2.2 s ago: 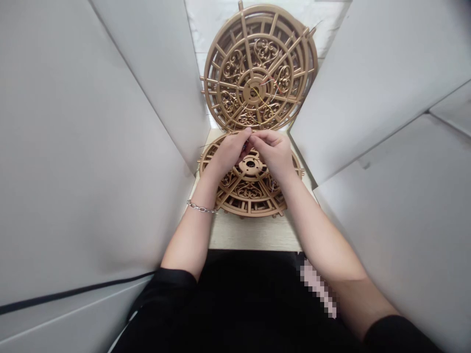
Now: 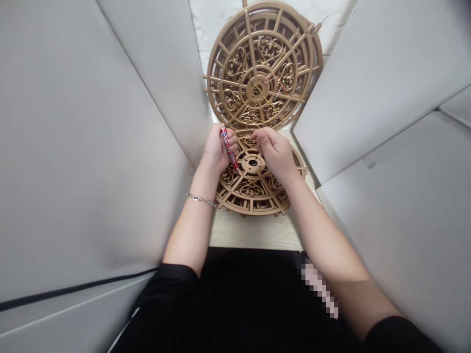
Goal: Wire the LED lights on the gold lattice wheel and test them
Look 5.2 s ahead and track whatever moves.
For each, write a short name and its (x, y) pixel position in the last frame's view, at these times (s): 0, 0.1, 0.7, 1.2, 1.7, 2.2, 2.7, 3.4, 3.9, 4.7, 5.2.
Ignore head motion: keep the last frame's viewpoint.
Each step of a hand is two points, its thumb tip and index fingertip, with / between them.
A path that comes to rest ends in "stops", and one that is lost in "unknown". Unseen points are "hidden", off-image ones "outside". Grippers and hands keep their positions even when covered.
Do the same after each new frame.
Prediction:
red batteries held end to end: (230, 148) (230, 148) (230, 148) (228, 147) (226, 145) (224, 147) stops
left hand: (224, 122)/(226, 136) (224, 122)/(227, 136) (223, 123)/(225, 136) (221, 125)/(223, 135) (219, 125)/(220, 136) (216, 125)/(215, 138) (218, 127)/(214, 138) (217, 128)/(213, 138) (215, 128)/(212, 139) (217, 125)/(214, 137) (211, 125)/(210, 137)
right hand: (261, 131)/(252, 143) (258, 134)/(252, 149) (266, 131)/(253, 139) (248, 144)/(253, 159) (235, 166)/(242, 174) (237, 166)/(241, 171) (239, 163)/(238, 163) (240, 161)/(237, 159) (239, 158)/(241, 160) (240, 162)/(239, 160) (235, 168)/(238, 168)

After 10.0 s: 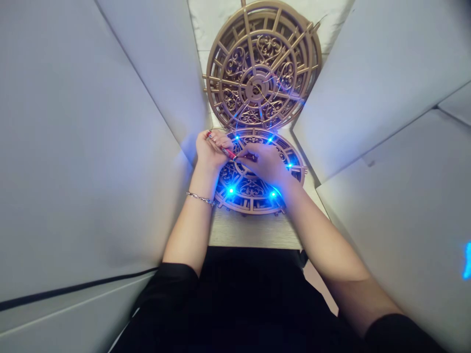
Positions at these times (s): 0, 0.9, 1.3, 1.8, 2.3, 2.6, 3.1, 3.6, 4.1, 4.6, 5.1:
thin pinkish lead wire: hidden hidden hidden hidden hidden hidden (256, 166) (265, 172) (264, 146) (243, 168) (242, 162)
right hand: (237, 159)/(238, 160) (238, 160)/(238, 160) (238, 160)/(237, 160) (237, 161)/(239, 161) (280, 121)/(269, 130) (267, 151)/(267, 150) (255, 168)/(254, 165) (260, 173)/(268, 172) (266, 139)/(264, 149) (243, 174)/(243, 169) (239, 165)/(243, 164)

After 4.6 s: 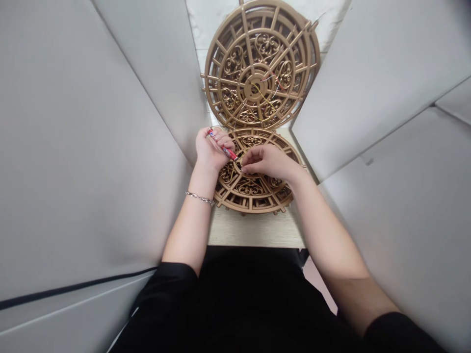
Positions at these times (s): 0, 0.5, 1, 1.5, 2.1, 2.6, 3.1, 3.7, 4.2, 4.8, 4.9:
thin pinkish lead wire: (242, 167) (241, 161) (240, 157) stops
right hand: (242, 173)/(242, 168) (238, 164)/(242, 163) (240, 157)/(241, 159) (240, 156)/(240, 159) (239, 156)/(238, 159) (241, 154)/(238, 157) stops

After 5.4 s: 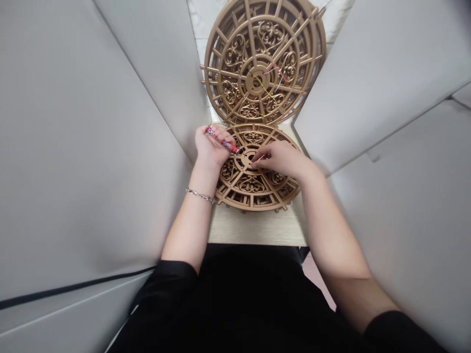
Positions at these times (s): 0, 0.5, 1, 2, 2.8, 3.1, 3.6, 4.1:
thin pinkish lead wire: (255, 163) (267, 166) (262, 172) (248, 161) (238, 162) (237, 160) (239, 152) (238, 153)
right hand: (253, 166)/(252, 164) (260, 166)/(258, 159) (261, 171)/(260, 170) (252, 163)/(244, 160) (236, 160)/(238, 164) (235, 157)/(237, 162) (240, 150)/(242, 157) (238, 154)/(235, 156)

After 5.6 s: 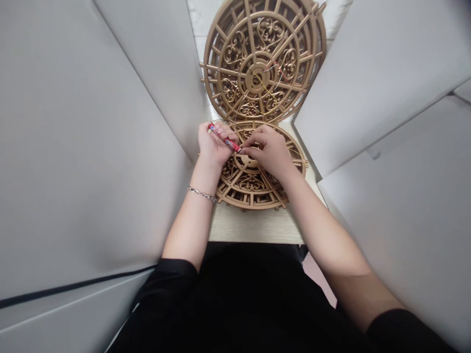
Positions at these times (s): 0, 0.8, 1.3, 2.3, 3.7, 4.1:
thin pinkish lead wire: (241, 151) (242, 150) (242, 150) (270, 137) hidden hidden
left hand: (214, 119)/(214, 131) (214, 121)/(213, 131) (217, 120)/(216, 131) (212, 120)/(213, 131) (216, 115)/(216, 129) (221, 111)/(215, 129)
right hand: (242, 148)/(243, 149) (241, 152)/(245, 152) (240, 152)/(246, 152) (276, 117)/(273, 125) (257, 124)/(247, 123) (234, 137)/(230, 139)

